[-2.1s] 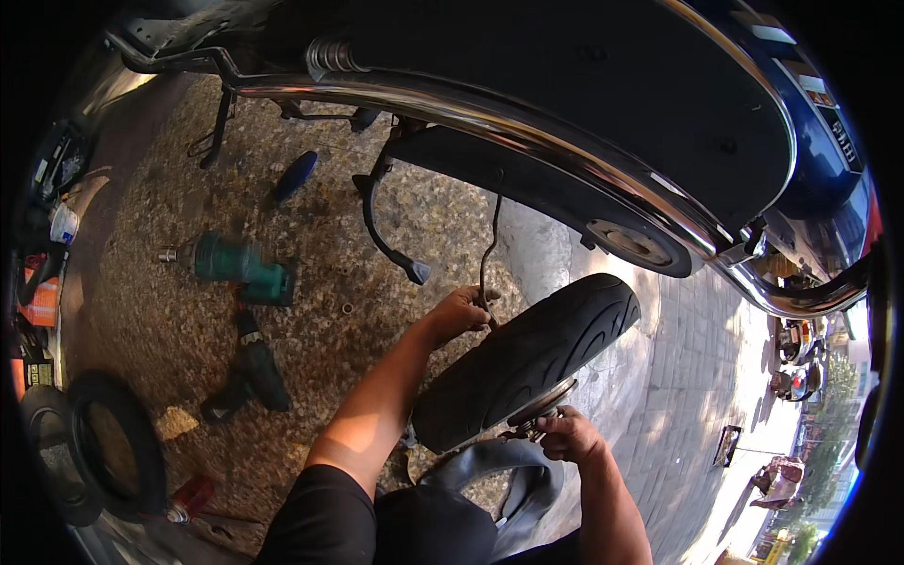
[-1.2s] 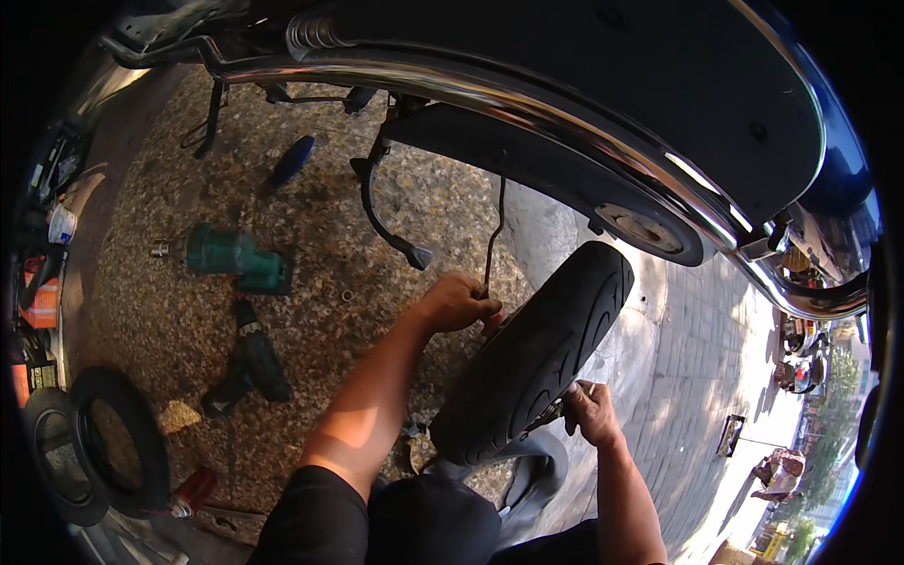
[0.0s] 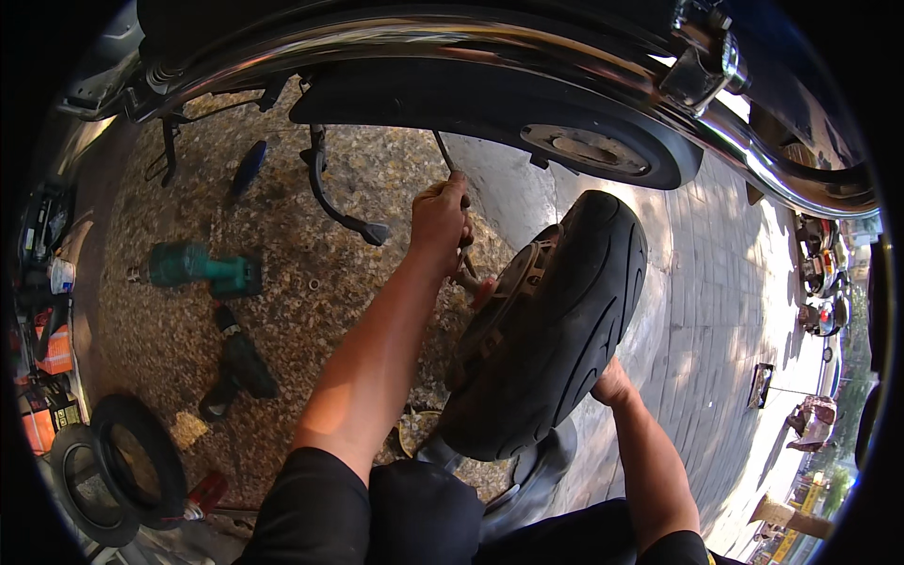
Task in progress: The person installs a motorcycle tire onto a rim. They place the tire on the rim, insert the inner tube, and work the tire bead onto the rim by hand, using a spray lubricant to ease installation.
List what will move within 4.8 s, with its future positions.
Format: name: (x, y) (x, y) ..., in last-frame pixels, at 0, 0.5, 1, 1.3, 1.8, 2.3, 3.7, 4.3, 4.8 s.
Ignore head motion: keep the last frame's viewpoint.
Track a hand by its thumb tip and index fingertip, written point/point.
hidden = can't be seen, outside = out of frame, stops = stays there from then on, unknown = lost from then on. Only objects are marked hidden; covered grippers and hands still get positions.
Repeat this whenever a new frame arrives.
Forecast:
black tire with hub-motor wheel: (541, 328) (511, 318) (453, 336) (433, 321) (403, 301) (416, 313) (465, 334) (475, 378) (486, 361)
left hand: (457, 172)/(466, 197) (455, 234)/(455, 261) (423, 216)/(405, 224) (415, 345)/(373, 202) (355, 296)/(319, 210) (360, 330)/(320, 236) (384, 380)/(361, 304) (401, 433)/(422, 313) (421, 417)/(418, 311)
right hand: (576, 347)/(573, 366) (558, 338)/(555, 366) (476, 389)/(475, 375) (444, 379)/(455, 376) (419, 360)/(431, 357) (410, 369)/(427, 362) (551, 331)/(553, 268) (526, 392)/(516, 310) (547, 365)/(519, 316)

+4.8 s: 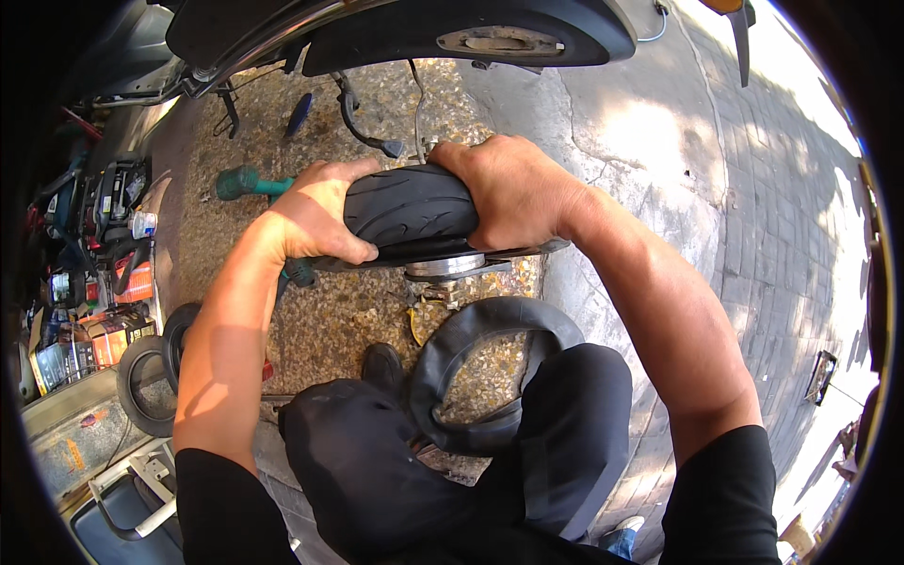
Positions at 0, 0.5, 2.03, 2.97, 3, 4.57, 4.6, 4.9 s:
black tire with hub-motor wheel: (424, 216) (468, 212) (444, 240) (449, 224) (453, 223) (453, 214) stops
gray rubber inner tube: (494, 374) (494, 374) (515, 352) (532, 325) (535, 326) (428, 288) (427, 287) (423, 276)
left hand: (366, 255)/(380, 183) (397, 231)/(404, 149) (435, 234)/(474, 158) (429, 208)/(456, 127) (430, 209)/(459, 129) (432, 225)/(456, 166) stops
right hand: (480, 224)/(447, 178) (572, 214)/(590, 175) (500, 421)/(484, 410) (551, 370)/(543, 360) (551, 372)/(544, 362) (492, 278)/(462, 243) (489, 277)/(460, 241) (488, 260)/(468, 226)

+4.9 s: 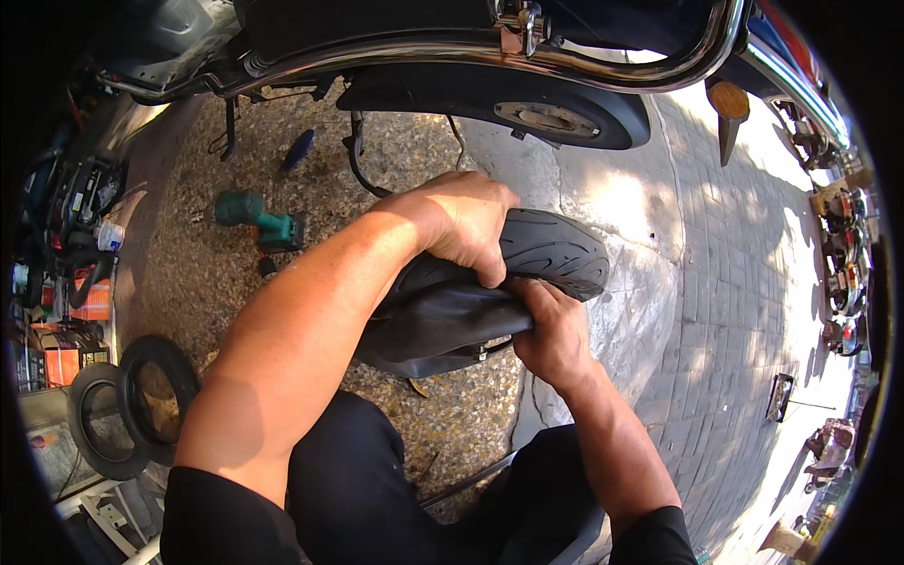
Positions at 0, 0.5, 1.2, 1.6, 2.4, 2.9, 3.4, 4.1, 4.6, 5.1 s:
black tire with hub-motor wheel: (497, 268) (474, 261) (469, 256) (467, 256) (465, 263) (467, 266) (465, 250) (471, 246) (475, 248) (473, 255)
gray rubber inner tube: (452, 331) (454, 321) (456, 298) (454, 291) (450, 292) (452, 291) (455, 268) (460, 267) (468, 269) (467, 277)
left hand: (477, 276)/(498, 230) (484, 254)/(497, 201) (443, 222)/(477, 189) (443, 214)/(480, 186) (450, 205)/(518, 154) (452, 205)/(516, 162) (445, 170)/(478, 162) (454, 160)/(480, 149) (454, 166)/(477, 150) (472, 202)/(502, 161)
right hand: (519, 315)/(507, 284) (519, 277)/(500, 258) (482, 231)/(486, 217) (496, 229)/(491, 211) (499, 230)/(491, 218) (493, 227)/(486, 216) (487, 193)/(475, 180) (493, 191)/(483, 178) (487, 187)/(472, 171) (498, 210)/(481, 192)

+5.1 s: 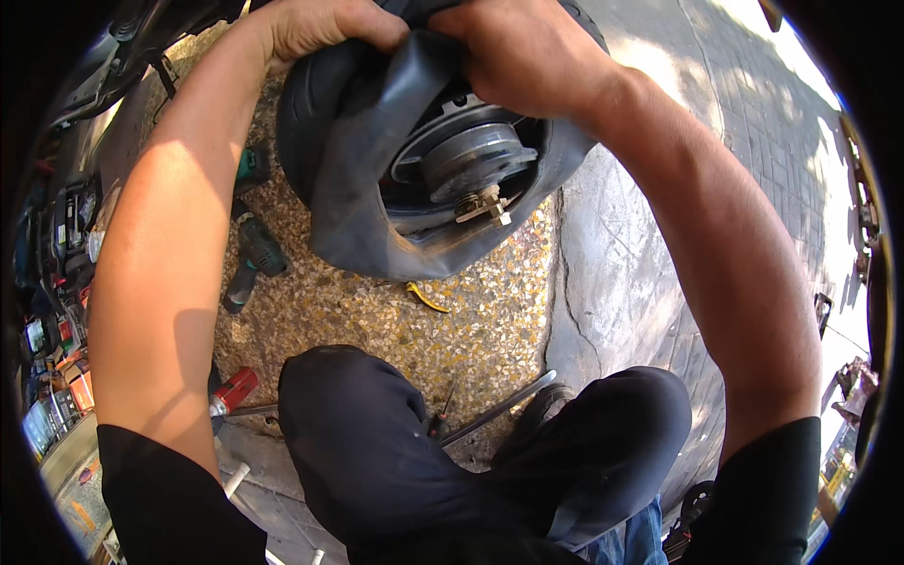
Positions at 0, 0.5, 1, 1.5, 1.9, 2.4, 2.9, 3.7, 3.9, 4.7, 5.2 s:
black tire with hub-motor wheel: (445, 124) (471, 165) (469, 152) (451, 138) (449, 144) (449, 130) (450, 133) (466, 107) (473, 109) (477, 105) (467, 108)
gray rubber inner tube: (445, 158) (449, 247) (456, 235) (431, 225) (439, 218) (434, 200) (450, 193) (474, 150) (478, 148) (496, 147) (494, 150)
left hand: (420, 49)/outside (424, 174)/(433, 70) (424, 155)/(454, 86) (412, 130)/(445, 75) (414, 117)/(429, 88) (443, 69)/outside (435, 50)/outside (406, 40)/outside (410, 49)/outside (411, 58)/outside (395, 63)/outside
right hand: (472, 59)/(440, 40) (519, 211)/(487, 165) (504, 192)/(488, 161) (485, 151)/(477, 144) (506, 131)/(476, 128) (502, 132)/(468, 112) (512, 79)/(499, 56) (297, 298)/(320, 226) (280, 279)/(319, 214) (320, 202)/(371, 143) (322, 195)/(372, 138)

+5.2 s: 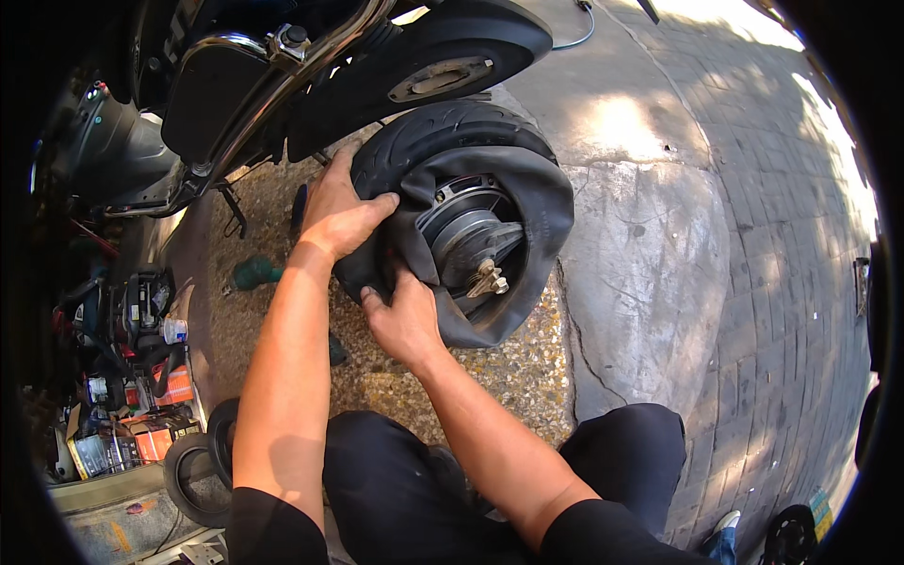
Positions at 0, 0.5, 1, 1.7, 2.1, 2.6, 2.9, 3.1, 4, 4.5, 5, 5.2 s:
black tire with hub-motor wheel: (449, 219) (454, 223) (454, 231) (448, 219) (448, 219) (449, 221) (454, 218) (463, 216) (466, 217) (468, 222) (462, 221) (458, 224)
left hand: (392, 198)/(356, 141) (389, 198)/(355, 150) (384, 189)/(356, 156) (387, 215)/(332, 169) (394, 221)/(332, 164) (390, 221)/(332, 163) (393, 217)/(338, 156) (395, 216)/(341, 153) (391, 227)/(341, 145) (395, 245)/(338, 151) (388, 236)/(335, 154) (388, 238)/(334, 157)
right hand: (362, 293)/(394, 251) (361, 302)/(397, 254) (367, 309)/(401, 260) (372, 304)/(387, 272) (369, 297)/(375, 275) (366, 287)/(366, 270) (360, 285)/(366, 265) (362, 278)/(366, 256) (361, 266)/(367, 247) (362, 276)/(375, 260) (365, 274)/(376, 257) (400, 267)/(403, 261)

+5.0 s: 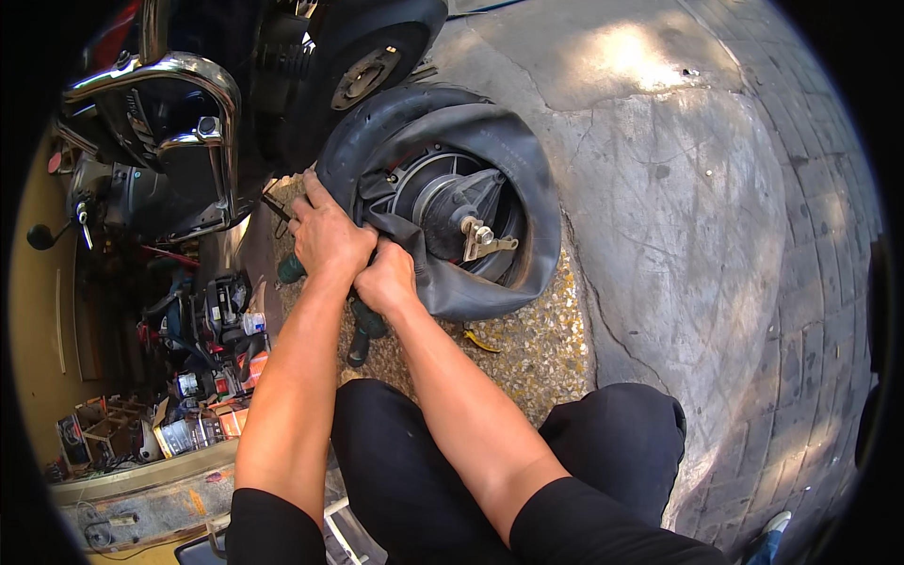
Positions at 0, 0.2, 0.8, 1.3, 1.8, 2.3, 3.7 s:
left hand: (364, 227)/(300, 174) (365, 230)/(299, 177) (371, 214)/(301, 173) (379, 222)/(307, 176) (363, 224)/(305, 178) (365, 222)/(304, 171) (355, 203)/(310, 164)
right hand: (350, 264)/(366, 246) (376, 253)/(385, 246) (373, 206)/(399, 188) (383, 201)/(400, 186) (361, 218)/(359, 213) (366, 221)/(363, 217) (473, 316)/(471, 276)

